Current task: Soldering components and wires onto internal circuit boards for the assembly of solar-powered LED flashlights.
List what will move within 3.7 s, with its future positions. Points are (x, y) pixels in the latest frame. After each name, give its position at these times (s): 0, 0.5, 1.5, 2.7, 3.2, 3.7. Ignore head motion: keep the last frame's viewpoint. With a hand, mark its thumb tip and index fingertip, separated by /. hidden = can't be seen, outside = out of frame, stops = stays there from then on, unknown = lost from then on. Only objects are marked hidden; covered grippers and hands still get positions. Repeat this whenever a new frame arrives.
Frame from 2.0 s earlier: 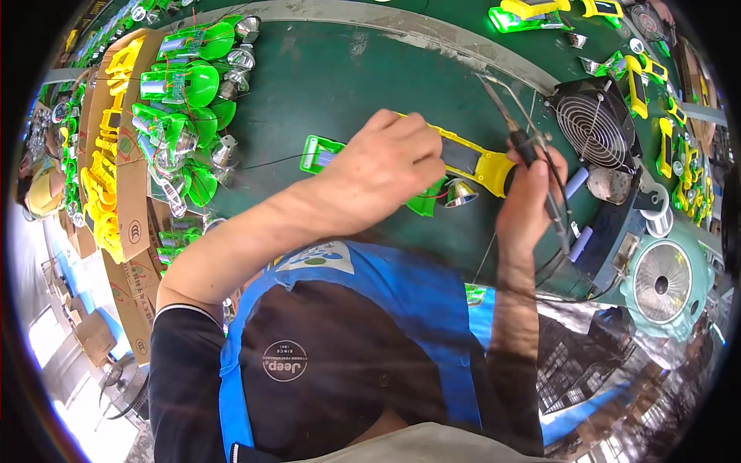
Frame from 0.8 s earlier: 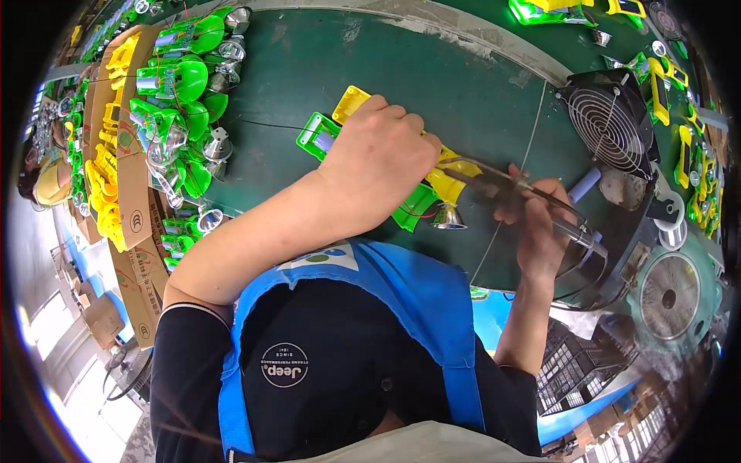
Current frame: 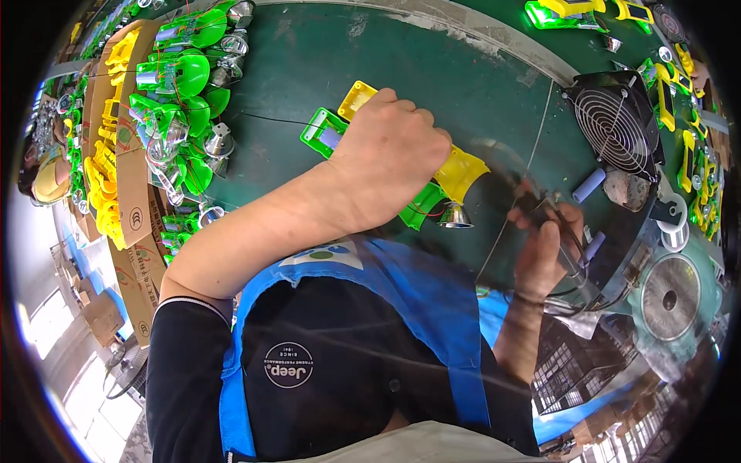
soldering iron: (542, 220) (501, 184) (494, 214) (499, 225) (544, 211) (548, 215)
yellow solar panel shell: (434, 150) (434, 149) (412, 136) (412, 136) (425, 136) (398, 32)
green flashlight body with circuit board: (370, 167) (370, 167) (385, 182) (388, 186) (377, 166) (420, 59)
left hand: (416, 155)/(418, 150) (419, 153)/(419, 151) (372, 182)/(371, 183) (373, 181)/(371, 182) (394, 113)/(400, 90) (368, 82)/(354, 33)
right hand: (546, 221)/(546, 204) (505, 209)/(513, 183) (508, 212)/(504, 198) (519, 239)/(514, 215) (567, 235)/(554, 216) (570, 236)/(559, 218)

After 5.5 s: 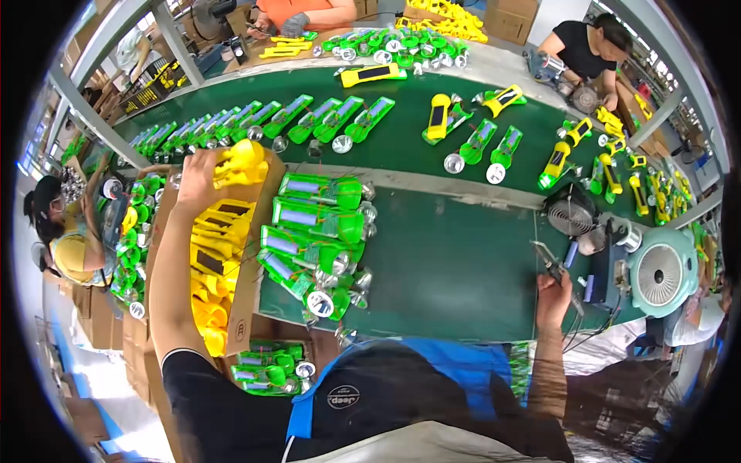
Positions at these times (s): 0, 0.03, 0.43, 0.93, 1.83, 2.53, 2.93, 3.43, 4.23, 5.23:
soldering iron: (552, 269) (555, 268) (558, 273) (566, 282) (555, 272) (524, 254) (541, 234) (560, 299) (545, 306) (552, 291)
green flashlight body with circuit board: (478, 141) (478, 141) (478, 141) (478, 141) (478, 141) (456, 182) (479, 280) (497, 279) stops
yellow solar panel shell: hidden hidden hidden (476, 235) (500, 274) (486, 275) (488, 252) stops
yellow solar panel shell: hidden hidden hidden hidden (488, 220) (462, 209) stops
stack of yellow solar panel shells: (235, 166) (239, 160) (450, 212) (497, 216) (499, 208) (489, 187) stops
left hand: (223, 188)/(219, 153) (218, 185)/(213, 150) (405, 219)/(436, 184) (500, 239)/(510, 208) (491, 202)/(498, 185) (469, 188)/(468, 158) (475, 298)/(459, 263) (499, 294)/(504, 288) (492, 285)/(498, 279) (494, 289)/(497, 280)
right hand: (568, 273)/(557, 270) (567, 272)/(557, 270) (572, 277)/(560, 273) (581, 283)/(571, 277) (566, 278)/(560, 268) (532, 263)/(525, 252) (554, 246)/(546, 234) (576, 301)/(567, 297) (544, 307)/(546, 304) (559, 298)/(562, 292)

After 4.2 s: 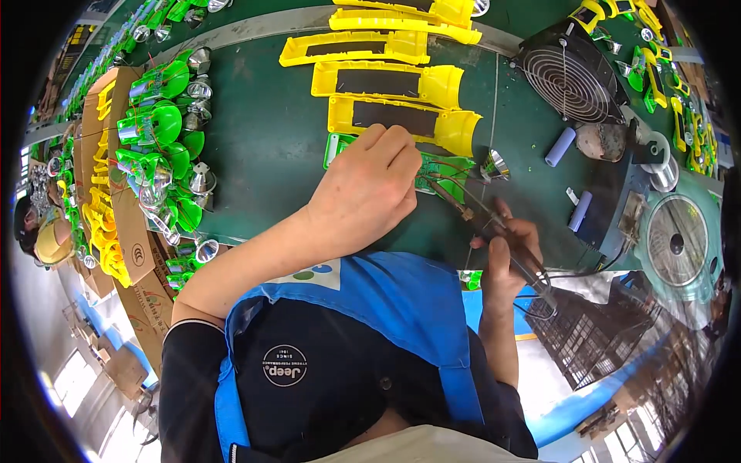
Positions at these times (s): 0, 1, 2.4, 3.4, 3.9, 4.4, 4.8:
soldering iron: (498, 231) (512, 214) (466, 115) (475, 172) (473, 167) (494, 175) (494, 176)
green flashlight body with circuit board: (405, 166) (407, 168) (349, 187) (365, 199) stops
yellow solar panel shell: (402, 122) (402, 122) (392, 119) (413, 159) (412, 159) (418, 161) (418, 157)
left hand: (398, 178)/(403, 172) (403, 186)/(405, 173) (411, 183)/(410, 174) (360, 150)/(362, 142) (358, 153)/(366, 140) (357, 154)/(366, 141) (362, 146)/(366, 136)
right hand: (494, 234)/(501, 227) (518, 235)/(532, 220) (454, 140)/(478, 115) (477, 163)/(479, 158) (470, 165)/(473, 158) (502, 172)/(500, 163) (513, 186)/(509, 168)

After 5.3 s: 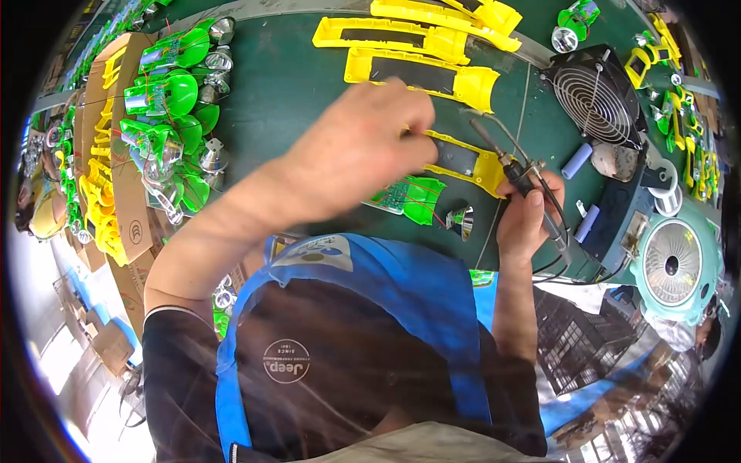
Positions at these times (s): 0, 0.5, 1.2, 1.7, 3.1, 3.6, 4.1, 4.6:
soldering iron: (518, 177) (488, 154) (514, 181) (505, 182) (518, 181) (524, 199) (492, 201) (483, 208)
green flashlight body with circuit board: (391, 193) (376, 183) (366, 176) (366, 176) (366, 176) (387, 183) stops
yellow solar panel shell: (454, 157) (411, 152) (413, 150) hidden (409, 144) stops
left hand: (401, 169)/(407, 160) (421, 178)/(430, 168) (409, 164)/(412, 157) unknown
right hand: (536, 194)/(534, 175) (510, 176)/(505, 148) (518, 174)/(517, 165) (520, 184)/(521, 172) (527, 202)/(536, 179) (548, 221)/(538, 194) (499, 197)/(494, 182) (489, 204)/(491, 191)

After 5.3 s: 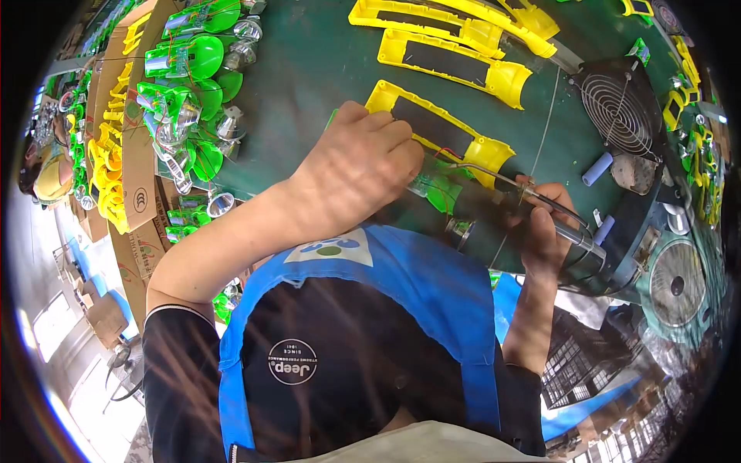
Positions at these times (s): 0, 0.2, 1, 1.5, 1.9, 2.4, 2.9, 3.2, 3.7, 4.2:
soldering iron: (527, 211) (554, 212) (566, 190) (553, 182) (551, 180) (515, 176) (495, 159) (556, 141) (520, 216) (504, 205)
green flashlight body with circuit board: (415, 171) (423, 169) outside outside (591, 12) stops
green flashlight body with circuit board: hidden hidden outside outside outside outside (321, 79) (398, 141) (420, 146) (413, 141)
yellow solar panel shell: (438, 130) (438, 130) outside outside outside stops
yellow solar panel shell: (453, 65) (453, 65) (489, 145) (476, 147) (472, 142) (444, 196) (445, 121) (445, 98) stops
stack of yellow solar panel shells: (498, 16) (498, 16) (498, 16) (498, 16) (498, 21) (481, 22) stops
left hand: (398, 172)/(401, 169) (409, 153)/(413, 147) (424, 40)/outside outside (484, 6)/outside outside (338, 111)/(348, 42) (389, 195)/(384, 116) (422, 139)/(426, 123) (406, 152)/(412, 144)
right hand: (537, 206)/(531, 193) (573, 227)/(564, 200) (547, 197)/(570, 184) (529, 194)/(554, 185) (526, 182)/(556, 180) (484, 185)/(510, 175) (468, 163)/(484, 150) (537, 154)/(564, 130) (531, 225)/(531, 211) (521, 210)/(522, 204)

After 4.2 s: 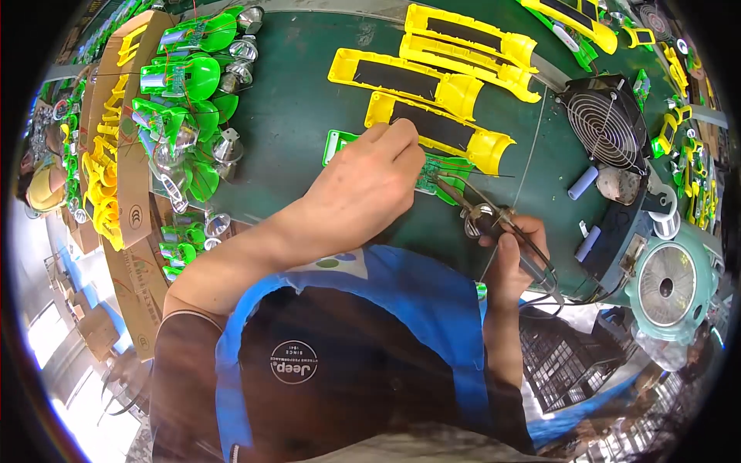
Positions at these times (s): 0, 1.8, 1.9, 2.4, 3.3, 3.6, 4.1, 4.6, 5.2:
soldering iron: (492, 226) (534, 229) (540, 226) (497, 170) (545, 247) (505, 194) (497, 181) (494, 185) (504, 193)
green flashlight body with circuit board: (405, 168) (386, 185) (377, 184) (372, 182) (386, 207) stops
yellow solar panel shell: (438, 130) (438, 130) (438, 130) (427, 133) (444, 166) (437, 167) (434, 167) (434, 165) (440, 166)
left hand: (399, 178)/(405, 172) (383, 191)/(388, 178) (424, 193)/(431, 172) (438, 192)/(436, 189) (400, 163)/(398, 158) (381, 151)/(381, 150) (383, 150)/(387, 144) stops
right hand: (508, 230)/(509, 223) (536, 253)/(549, 234) (541, 248)/(557, 230) (470, 176)/(502, 161) (535, 296)/(559, 252) (518, 194)/(518, 185) (492, 176)/(493, 170) (494, 182)/(497, 174) (519, 198)/(518, 186)

